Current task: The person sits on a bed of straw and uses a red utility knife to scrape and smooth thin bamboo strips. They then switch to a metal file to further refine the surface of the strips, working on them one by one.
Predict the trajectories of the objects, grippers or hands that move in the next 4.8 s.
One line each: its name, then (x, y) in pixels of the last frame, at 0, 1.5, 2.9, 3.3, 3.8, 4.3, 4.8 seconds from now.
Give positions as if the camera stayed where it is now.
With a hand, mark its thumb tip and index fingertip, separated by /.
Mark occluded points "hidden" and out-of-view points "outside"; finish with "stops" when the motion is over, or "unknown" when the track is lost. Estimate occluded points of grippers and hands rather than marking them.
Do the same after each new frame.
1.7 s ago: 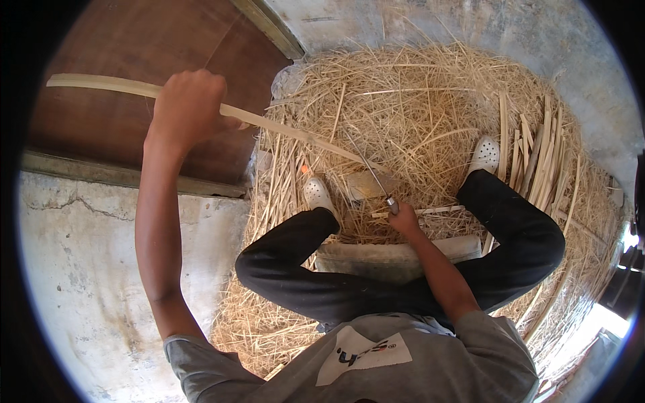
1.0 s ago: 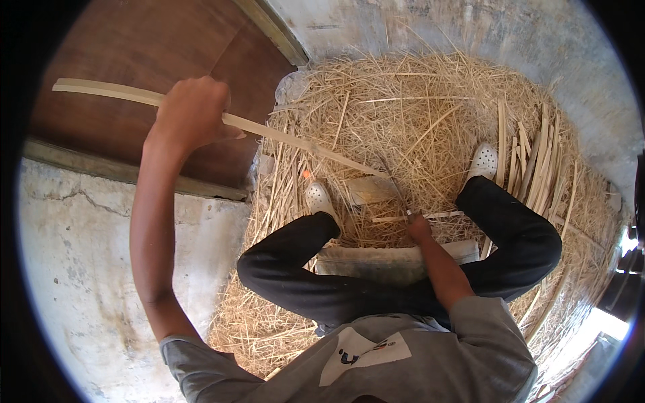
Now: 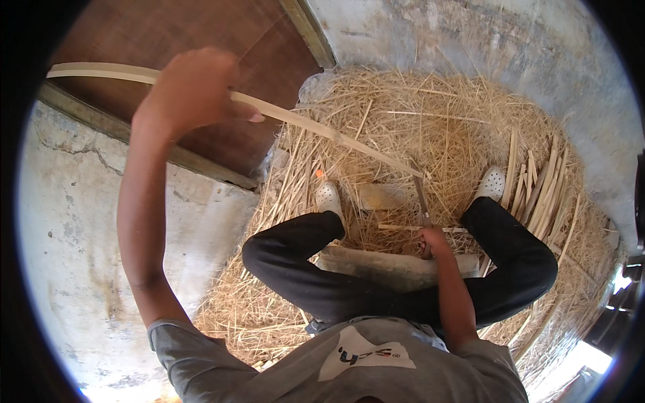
long bamboo strip: (287, 117) (302, 138) (313, 143) (311, 143) (305, 141) (293, 142) (278, 143)
long metal knife with wooden handle: (421, 199) (343, 169) (317, 157) (344, 165) (342, 176) (352, 183) (375, 201)
left hand: (243, 115)/(216, 91) (283, 133)/(269, 114) (300, 142)/(273, 125) (296, 139)/(268, 122) (281, 138)/(254, 122) (267, 141)/(239, 126) (254, 143)/(227, 131)
right hand: (419, 230)/(421, 232) (341, 236)/(347, 220) (330, 236)/(337, 216) (339, 229)/(345, 216) (352, 228)/(357, 214) (356, 222)/(359, 212) (377, 233)/(381, 229)

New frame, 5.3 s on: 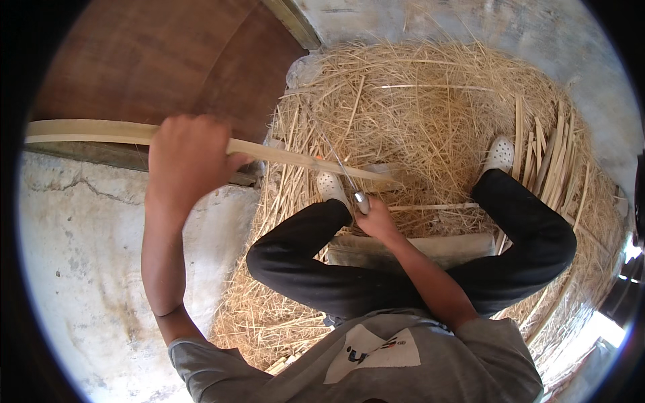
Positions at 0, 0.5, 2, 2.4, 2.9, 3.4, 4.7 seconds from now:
long bamboo strip: (266, 153) (269, 154) (267, 151) (267, 172) (262, 172) (235, 179) (433, 122)
long metal knife with wooden handle: (341, 165) (363, 180) (397, 186) (426, 193) (406, 183) (426, 184) (515, 305)
left hand: (238, 158)/(210, 150) (236, 156)/(208, 150) (230, 151)/(201, 143) (227, 176)/(203, 170) (218, 182)/(194, 173) (184, 195)/(160, 196) (379, 202)/(373, 198)
right hand: (356, 213)/(359, 203) (372, 217)/(375, 212) (417, 222)/(422, 214) (455, 217)/(454, 214) (443, 217)/(443, 213) (454, 208)/(454, 204) (484, 327)/(488, 327)

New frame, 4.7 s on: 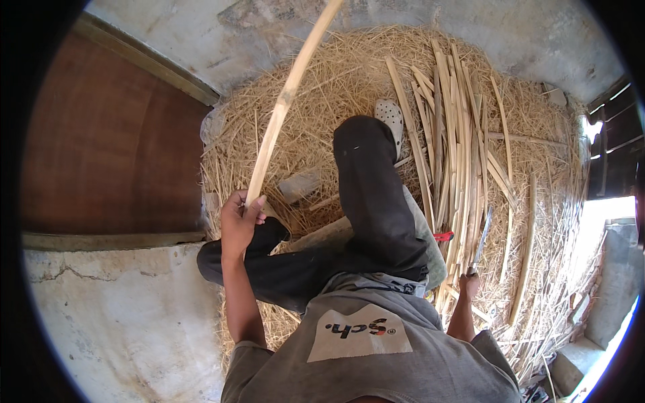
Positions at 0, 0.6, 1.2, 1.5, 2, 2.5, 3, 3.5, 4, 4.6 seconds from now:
long bamboo strip: (277, 119) (343, 131) (321, 135) (294, 129) (290, 134) (256, 138) (276, 138) (268, 141) (259, 172) (261, 194)
red utility knife: (442, 237) (446, 213) (451, 171) (339, 169) (319, 235) (294, 240) (306, 215) (300, 85) (302, 113) (295, 163)
left hand: (261, 198)/(258, 197) (299, 226)/(293, 224) (301, 233)/(295, 232) (302, 234)/(290, 220) (294, 235)/(302, 230) (281, 242)/(280, 237) (279, 239)/(273, 235) (291, 246)/(273, 237) (262, 193)/(272, 181) (259, 213)/(267, 195)
right hand: (465, 275)/(470, 273) (441, 235)/(443, 233) (439, 199)/(425, 187) (352, 204)/(315, 209) (318, 255)/(308, 245) (282, 241)/(277, 231) (279, 206)/(279, 200) (263, 76)/(275, 83) (274, 108)/(267, 110) (266, 186)/(279, 163)

